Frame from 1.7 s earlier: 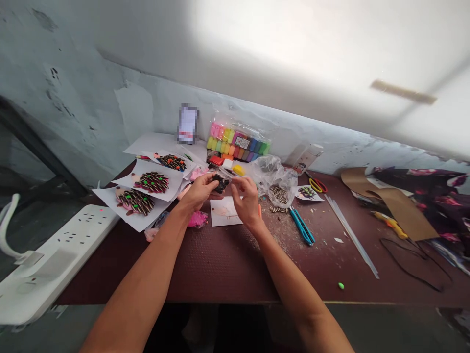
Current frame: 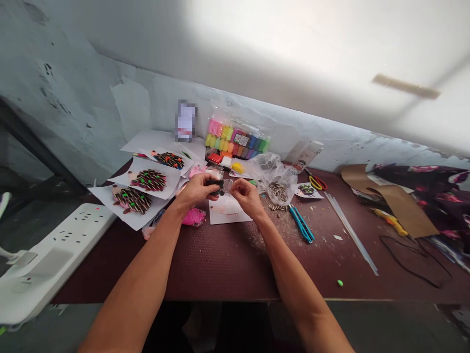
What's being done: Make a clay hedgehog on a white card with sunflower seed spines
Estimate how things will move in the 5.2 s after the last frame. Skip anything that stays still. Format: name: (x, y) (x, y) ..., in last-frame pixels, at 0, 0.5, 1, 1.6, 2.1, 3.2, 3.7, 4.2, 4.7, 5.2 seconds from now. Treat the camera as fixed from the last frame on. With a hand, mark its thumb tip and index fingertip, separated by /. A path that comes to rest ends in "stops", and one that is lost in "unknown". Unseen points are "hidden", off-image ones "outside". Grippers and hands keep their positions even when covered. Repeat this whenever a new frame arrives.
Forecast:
black clay in clear plastic bag: (217, 186) (216, 186) (215, 184) (215, 184) (211, 180) (216, 186) hidden hidden hidden hidden
left hand: (222, 188)/(220, 183) (220, 195)/(218, 185) (222, 194)/(217, 184) (221, 192)/(218, 184) (216, 188)/(214, 181) (212, 183)/(213, 179) (228, 184)/(225, 194) (230, 184)/(224, 189) (230, 183)/(220, 191) (231, 188)/(222, 192)
right hand: (230, 189)/(231, 190) (226, 191)/(224, 192) (224, 192)/(222, 193) (225, 192)/(223, 193) (231, 184)/(230, 186) (227, 188)/(227, 191) (225, 187)/(227, 189) (227, 187)/(223, 186) (233, 186)/(229, 187) (232, 186)/(232, 191)

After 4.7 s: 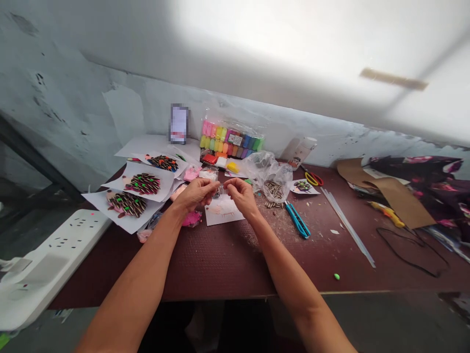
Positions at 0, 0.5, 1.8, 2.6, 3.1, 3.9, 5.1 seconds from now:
left hand: (224, 183)/(214, 191) (225, 187)/(217, 192) (216, 191)/(217, 195) (207, 196)/(215, 196) stops
right hand: (228, 185)/(224, 187) (227, 186)/(227, 190) (224, 196)/(222, 197) (222, 204)/(219, 208) (221, 205)/(218, 208) (226, 206)/(218, 207) (238, 197)/(231, 195)

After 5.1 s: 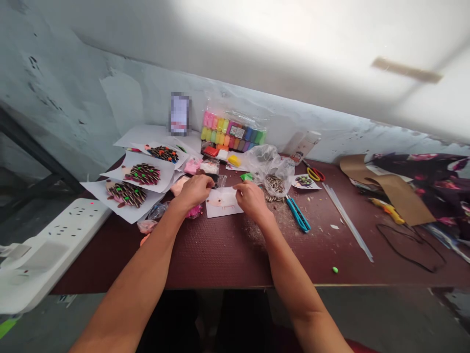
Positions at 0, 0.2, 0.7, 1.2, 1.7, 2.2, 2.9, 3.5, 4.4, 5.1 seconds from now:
black clay in clear plastic bag: (215, 179) (215, 179) (215, 179) (215, 179) (212, 177) (217, 173) (211, 164) stops
left hand: (207, 187)/(213, 186) (208, 187)/(214, 184) (206, 187)/(213, 184) (208, 182)/(213, 182) (201, 181)/(206, 170) (219, 178)/(219, 172) (217, 174)/(216, 175) (226, 186)/(227, 184) (225, 183)/(221, 182) (226, 185)/(220, 184)
right hand: (239, 191)/(232, 188) (245, 188)/(239, 185) (246, 191)/(238, 183) (242, 191)/(234, 186) (234, 191)/(226, 187) (232, 190)/(224, 187) (233, 187)/(226, 186) (232, 179)/(232, 184) (230, 185)/(232, 186) (227, 185)/(232, 185)

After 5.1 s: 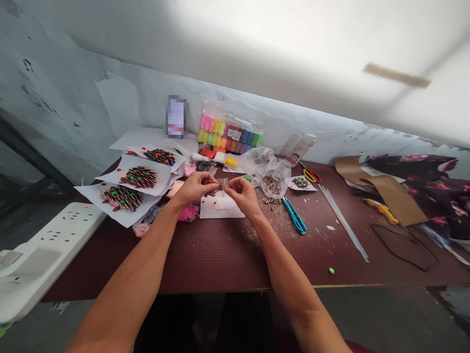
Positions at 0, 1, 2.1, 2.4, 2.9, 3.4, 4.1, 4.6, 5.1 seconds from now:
left hand: (223, 187)/(217, 186) (225, 187)/(219, 187) (209, 181)/(216, 176) (222, 179)/(217, 188) (226, 186)/(218, 190) (225, 184)/(218, 191) (226, 184)/(215, 196) (224, 185)/(217, 189) (226, 187)/(218, 192)
right hand: (224, 188)/(228, 187) (222, 188)/(221, 190) (234, 181)/(231, 179) (226, 184)/(225, 187) (220, 186)/(219, 184) (221, 185)/(224, 187) (219, 186)/(228, 187) (223, 186)/(221, 187) (222, 189)/(222, 192)

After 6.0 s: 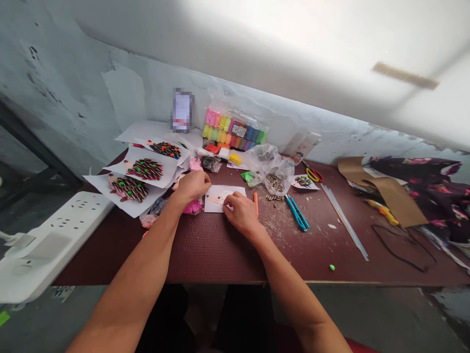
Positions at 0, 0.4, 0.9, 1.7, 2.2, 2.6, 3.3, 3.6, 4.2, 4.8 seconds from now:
left hand: (207, 185)/(210, 186) (206, 185)/(210, 187) (206, 186)/(210, 187) (212, 198)/(218, 189) (210, 205)/(219, 190) stops

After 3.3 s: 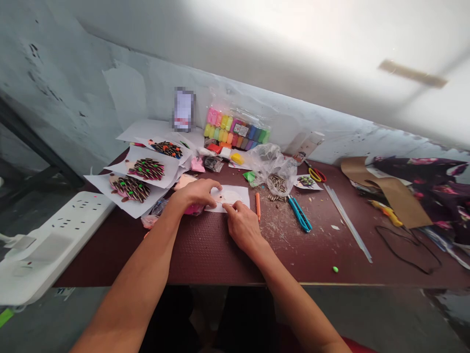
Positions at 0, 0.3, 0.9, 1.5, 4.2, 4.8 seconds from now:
tiny black clay piece: hidden hidden hidden (223, 205) (238, 196) (238, 199)
left hand: (212, 205)/(220, 190) (212, 205)/(221, 191) (211, 205)/(220, 190) (211, 206)/(220, 190) (238, 197)/(236, 198) (240, 201)/(234, 202)
right hand: (229, 213)/(222, 206) (228, 213)/(222, 208) (229, 213)/(221, 206) (232, 212)/(223, 202) (239, 200)/(237, 194) (235, 201)/(236, 197)

